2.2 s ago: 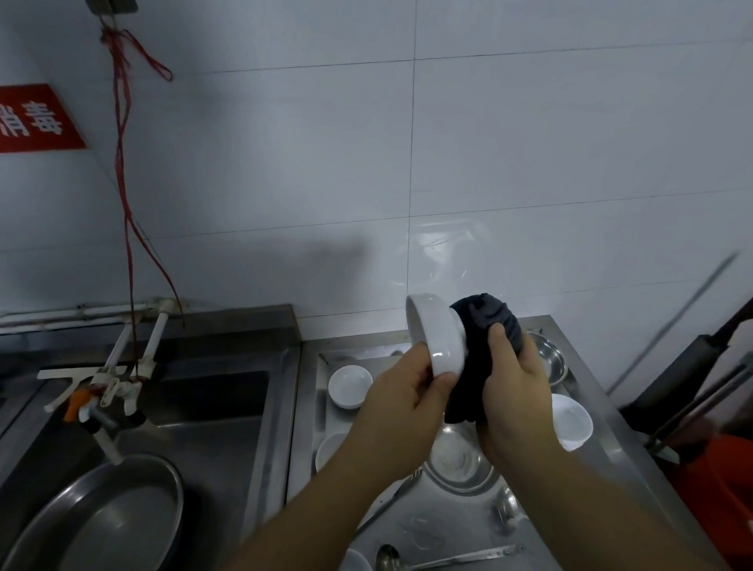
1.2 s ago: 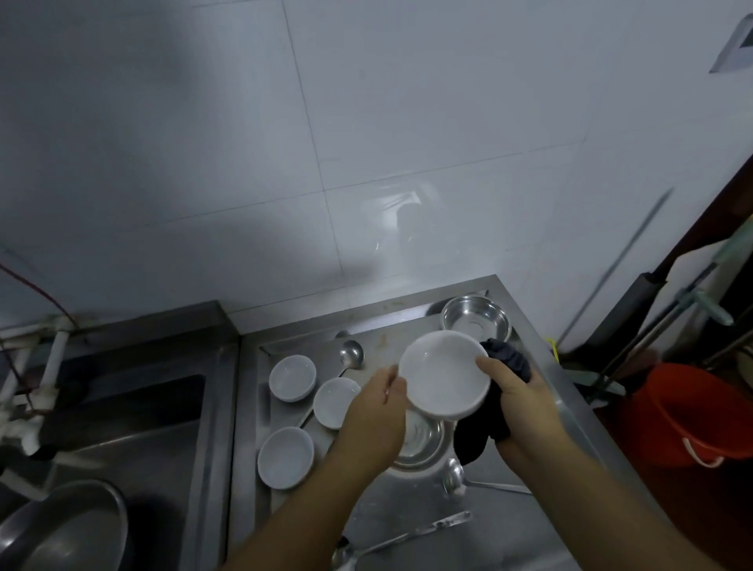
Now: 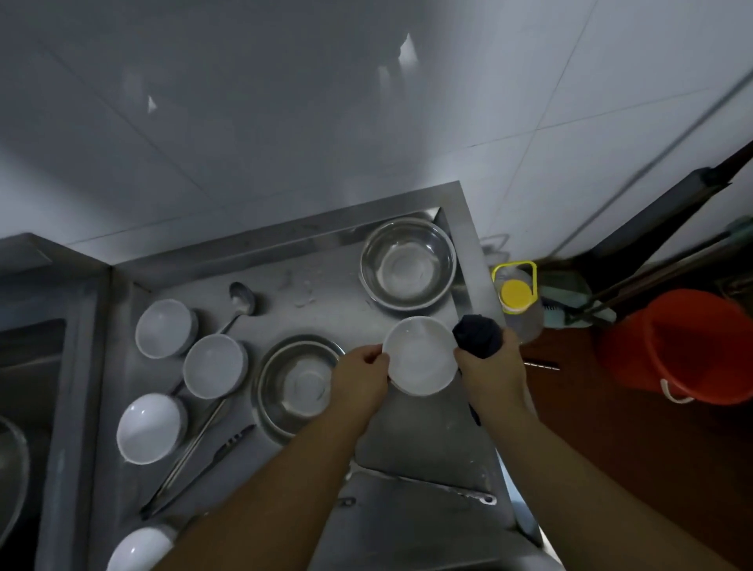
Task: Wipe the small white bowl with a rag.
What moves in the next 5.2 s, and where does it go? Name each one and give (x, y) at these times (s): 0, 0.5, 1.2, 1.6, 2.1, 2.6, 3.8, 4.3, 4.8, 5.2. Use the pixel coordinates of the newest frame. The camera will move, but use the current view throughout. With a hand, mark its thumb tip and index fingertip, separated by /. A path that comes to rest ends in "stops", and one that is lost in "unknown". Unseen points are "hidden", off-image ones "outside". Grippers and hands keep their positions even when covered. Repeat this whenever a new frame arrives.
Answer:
dark rag: (476, 336) (492, 336) (372, 421) (240, 520) outside outside outside outside outside outside
small white bowl: (141, 552) (141, 552) (141, 552) (141, 552) (152, 564) (124, 568) outside outside outside outside
left hand: (385, 356)/(397, 350) (382, 363)/(396, 364) (284, 443)/(286, 420) (146, 568)/(157, 539) outside/(119, 563) outside outside outside unknown
right hand: (461, 357)/(477, 338) (473, 347)/(497, 333) (351, 427)/(373, 401) (225, 535)/(240, 517) outside outside outside outside outside outside

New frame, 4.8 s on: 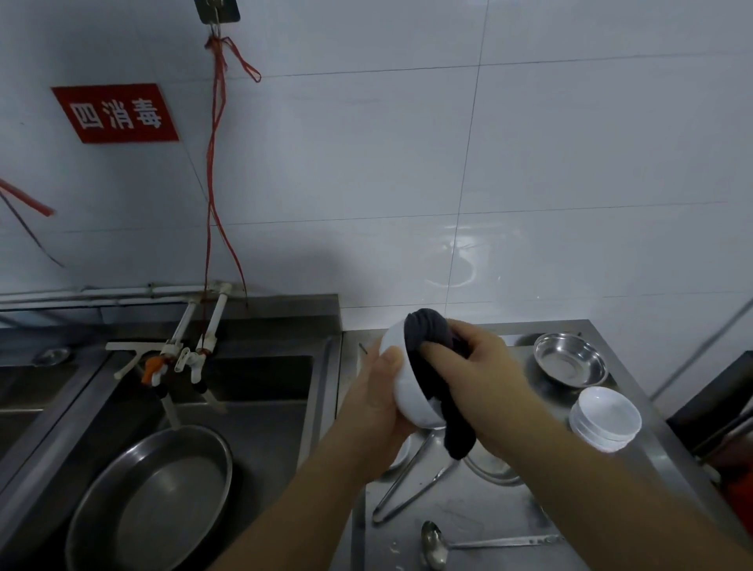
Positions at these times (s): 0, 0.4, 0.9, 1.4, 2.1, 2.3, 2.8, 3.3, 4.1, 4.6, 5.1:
dark rag: (435, 359) (441, 394) (443, 350) (487, 401) (490, 412) (477, 426) (479, 353) (452, 334) (479, 336) (493, 380) (486, 413)
small white bowl: (409, 374) (409, 375) (421, 369) (428, 384) (447, 354) (432, 355) (428, 391) (453, 405) (450, 375) (460, 369) (476, 363)
left hand: (421, 353)/(421, 338) (412, 347)/(413, 329) (427, 332)/(436, 326) (448, 380)/(433, 324) (413, 376)/(433, 375) (390, 359)/(414, 349) (418, 376)/(428, 365) (444, 402)/(455, 395) (433, 345)/(445, 333) (434, 359)/(447, 339) (472, 416)/(474, 380)
right hand: (419, 347)/(414, 339) (424, 386)/(418, 385) (436, 358)/(422, 338) (460, 338)/(439, 370) (484, 337)/(448, 352) (470, 354)/(439, 390) (485, 336)/(491, 331) (456, 327)/(450, 311) (486, 302)/(471, 301) (491, 316)/(470, 325) (480, 330)/(465, 340)

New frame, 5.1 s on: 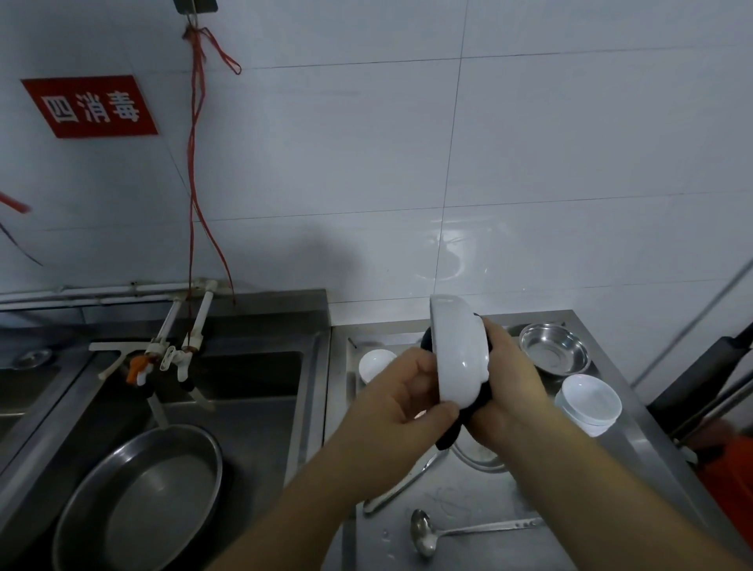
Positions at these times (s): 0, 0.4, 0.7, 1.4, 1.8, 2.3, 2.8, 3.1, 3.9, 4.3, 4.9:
dark rag: (468, 400) (471, 369) (489, 345) (571, 386) (642, 416) (708, 455) (700, 463) (669, 462) (660, 469) (663, 458) (478, 446)
small white bowl: (458, 352) (444, 346) (451, 340) (519, 367) (614, 359) (654, 408) (648, 465) (621, 468) (614, 478) stops
left hand: (453, 403)/(455, 369) (445, 374)/(457, 353) (464, 380)/(473, 370) (541, 403)/(534, 404) (643, 385)/(629, 375) (610, 394)/(620, 391) (613, 450)/(610, 452) (591, 458)/(586, 460) (581, 470)/(575, 470) (569, 455)/(566, 451) (395, 468)/(395, 466)
right hand: (462, 320)/(447, 330) (481, 337)/(471, 333) (499, 321)/(489, 313) (546, 362)/(552, 351) (645, 356)/(619, 362) (689, 405)/(681, 403) (677, 466)/(691, 451) (659, 474)/(664, 459) (651, 479)/(656, 456) (656, 474)/(663, 448) (484, 465)/(474, 439)

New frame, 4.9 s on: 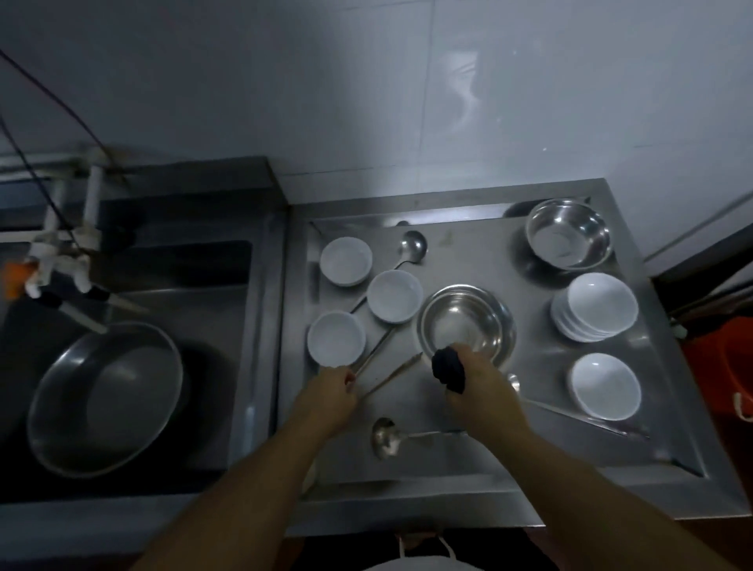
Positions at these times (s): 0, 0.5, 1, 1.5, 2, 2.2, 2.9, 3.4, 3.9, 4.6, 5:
dark rag: (448, 369) (390, 376) (409, 379) (384, 331) (497, 306) (549, 346) (454, 331) (548, 495) (444, 310) (437, 314) (522, 414)
small white bowl: (337, 339) (336, 340) (337, 342) (350, 332) (447, 310) (477, 334) (429, 351) (407, 365) (406, 340) (412, 352) (411, 354)
left hand: (351, 387)/(354, 381) (325, 360)/(317, 369) (322, 361)/(319, 369) (334, 347)/(331, 339) (445, 306)/(460, 294) (504, 326)/(488, 296) (435, 321)/(463, 288) (469, 411)/(444, 291) (447, 350)/(438, 252) (444, 383)/(450, 271) (475, 391)/(433, 252)
right hand: (453, 390)/(445, 362) (392, 395)/(389, 357) (397, 396)/(405, 370) (397, 309)/(386, 295) (489, 309)/(486, 250) (570, 335)/(533, 277) (449, 350)/(398, 295) (496, 423)/(468, 446) (455, 331)/(402, 268) (437, 335)/(398, 262) (469, 331)/(446, 367)

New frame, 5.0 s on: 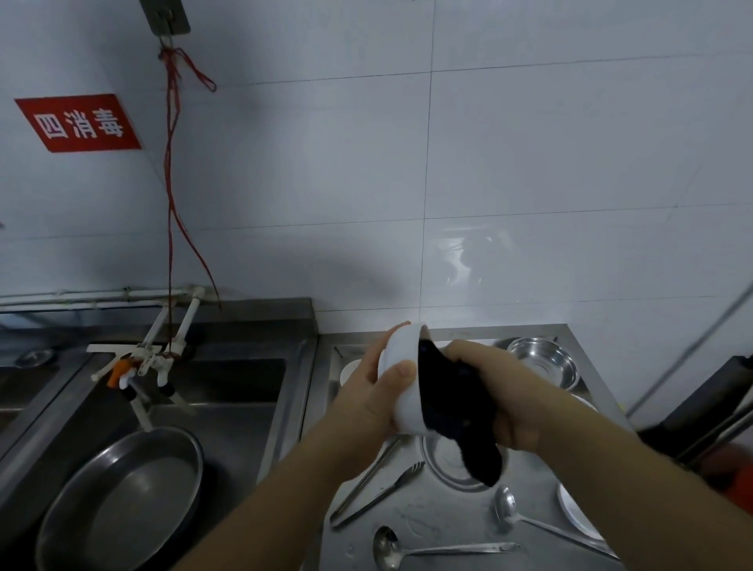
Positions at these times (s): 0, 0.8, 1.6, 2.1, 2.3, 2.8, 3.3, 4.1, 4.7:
dark rag: (456, 403) (452, 402) (460, 353) (454, 320) (464, 347) (466, 359) (459, 374) (438, 375) (433, 346)
small white bowl: (404, 379) (420, 357) (406, 371) (432, 380) (431, 366) (434, 348) (431, 353) (416, 333) (397, 356)
left hand: (423, 364)/(415, 331) (370, 337)/(397, 356) (406, 359)/(411, 353) (425, 384)/(437, 363) (420, 369)/(434, 348) (410, 328)/(428, 312) (415, 360)/(429, 331) (413, 351)/(421, 329) (412, 390)/(408, 400)
right hand: (427, 357)/(420, 382) (446, 320)/(417, 338) (463, 336)/(472, 304) (448, 314)/(449, 298) (467, 307)/(451, 308) (463, 299)/(447, 307) (454, 313)/(441, 322) (449, 332)/(433, 334) (434, 320)/(434, 320)

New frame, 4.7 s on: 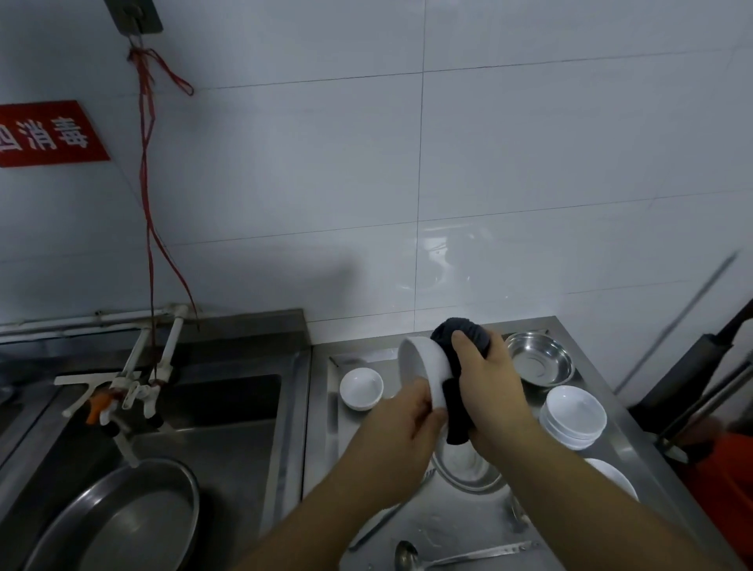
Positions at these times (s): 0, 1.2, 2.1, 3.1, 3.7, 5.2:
dark rag: (459, 359) (587, 481) (696, 473) (656, 478) (653, 459) (460, 445)
small white bowl: (425, 373) (541, 429) (636, 468) (610, 488) stops
left hand: (442, 407)/(441, 419) (493, 418)/(504, 416) (603, 453)/(600, 450) (575, 479)/(576, 474) (571, 470)/(561, 462) (394, 418)/(391, 428)
right hand: (458, 331)/(457, 331) (581, 416)/(568, 416) (667, 463)/(684, 459) (643, 490)/(656, 471) (643, 473)/(657, 462) (446, 444)/(466, 439)

